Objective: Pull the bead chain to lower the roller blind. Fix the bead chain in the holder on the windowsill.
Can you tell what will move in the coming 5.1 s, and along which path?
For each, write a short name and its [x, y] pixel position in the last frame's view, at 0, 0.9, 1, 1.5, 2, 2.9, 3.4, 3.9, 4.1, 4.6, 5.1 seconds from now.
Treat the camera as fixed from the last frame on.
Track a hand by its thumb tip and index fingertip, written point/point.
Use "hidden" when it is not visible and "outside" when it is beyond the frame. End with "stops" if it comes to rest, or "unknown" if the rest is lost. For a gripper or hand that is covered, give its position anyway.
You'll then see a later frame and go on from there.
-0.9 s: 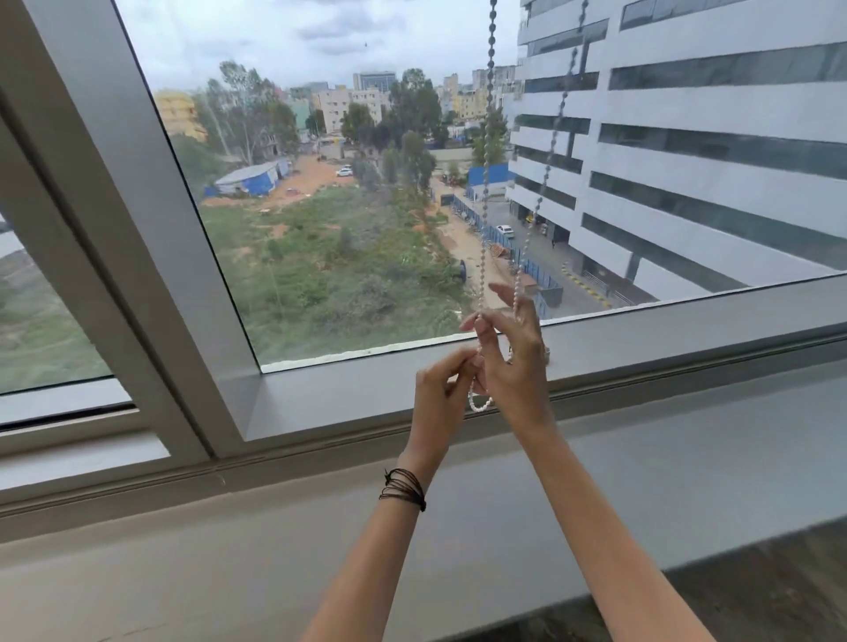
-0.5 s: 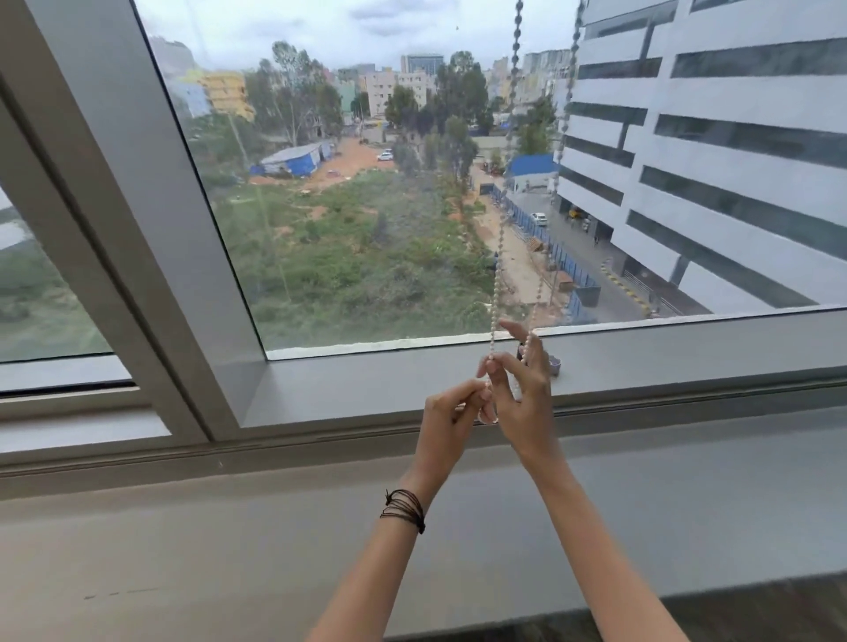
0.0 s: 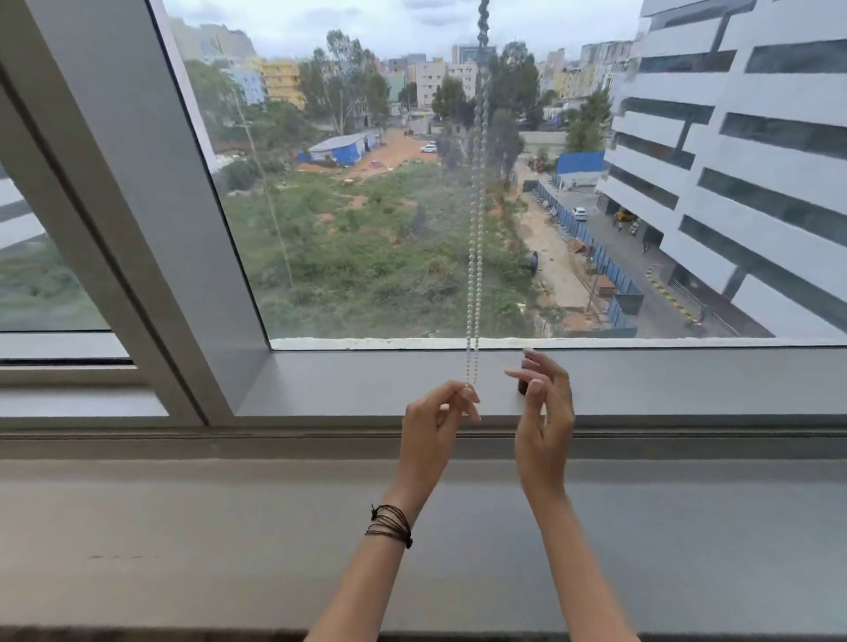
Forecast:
white bead chain: [474, 258] [462, 270] [468, 271] [446, 261] [431, 267] [444, 262] [454, 254] [460, 254] stops
black chain holder body: [525, 384] [529, 372] [525, 374] [492, 396] [460, 416] [449, 394] [452, 390] stops
silver chain holder cap: [561, 381] [561, 381] [561, 381] [561, 381] [561, 381] [561, 381] [561, 381] [561, 381] [561, 381] [558, 374] [468, 352]
left hand: [466, 385]/[478, 400] [499, 405]/[495, 397] [500, 411]/[497, 388] [475, 404]/[471, 374] [456, 412]/[451, 378] [467, 400]/[460, 365] [471, 394]/[468, 367] [475, 395]/[473, 362] [477, 397]/[478, 363] [474, 396]/[466, 355] [476, 395]/[454, 345]
right hand: [537, 374]/[508, 365] [520, 383]/[528, 363] [515, 384]/[522, 366] [491, 410]/[482, 383] [460, 429]/[447, 403] [450, 405]/[462, 388] [451, 409]/[459, 391] [551, 380]/[541, 358] [557, 381]/[560, 363] [554, 377]/[548, 364] [474, 361]/[474, 339]

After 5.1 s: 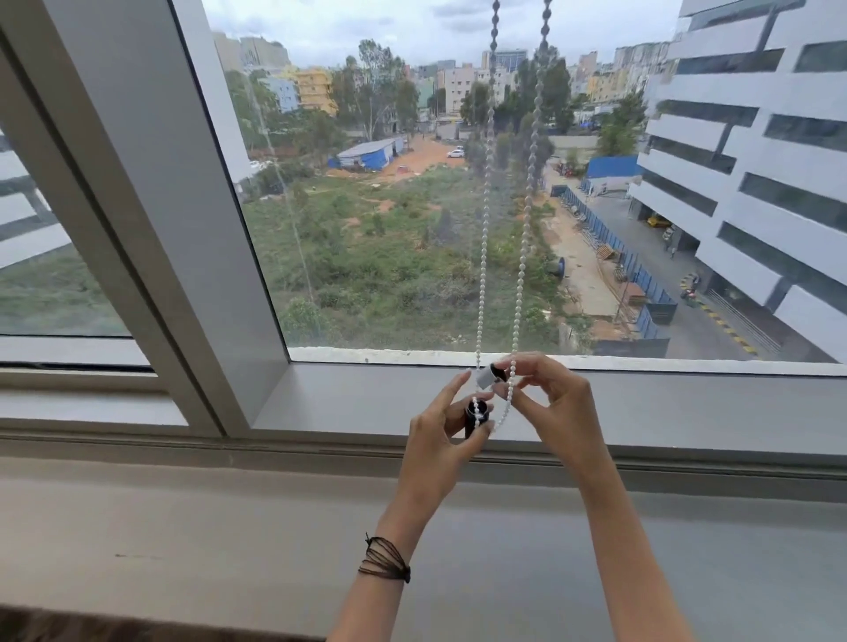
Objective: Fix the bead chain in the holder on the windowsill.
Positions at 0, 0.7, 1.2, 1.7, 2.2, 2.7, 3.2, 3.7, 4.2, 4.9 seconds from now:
white bead chain: [483, 267] [490, 263] [479, 264] [483, 263] [461, 260] [458, 265] [493, 266] [468, 273] [503, 278] [485, 279]
black chain holder body: [475, 417] [473, 413] [474, 414] [475, 413] [478, 416] [474, 414] [480, 421] [482, 441] [479, 461] [479, 469]
silver chain holder cap: [487, 377] [478, 396] [479, 397] [480, 397] [483, 380] [478, 371] [481, 382] [481, 410] [479, 428] [479, 440]
left hand: [495, 422]/[473, 367] [489, 414]/[475, 356] [491, 412]/[478, 351] [489, 412]/[484, 354] [499, 394]/[479, 349] [477, 377]/[492, 362] [477, 384]/[490, 375] [493, 415]/[488, 404] [486, 432]/[480, 421] [479, 445]/[482, 432]
right hand: [494, 386]/[493, 364] [483, 400]/[476, 382] [487, 401]/[479, 388] [485, 400]/[480, 387] [491, 393]/[479, 365] [454, 433]/[471, 355] [470, 439]/[473, 366] [482, 433]/[504, 386] [482, 444]/[483, 425] [478, 458]/[479, 443]

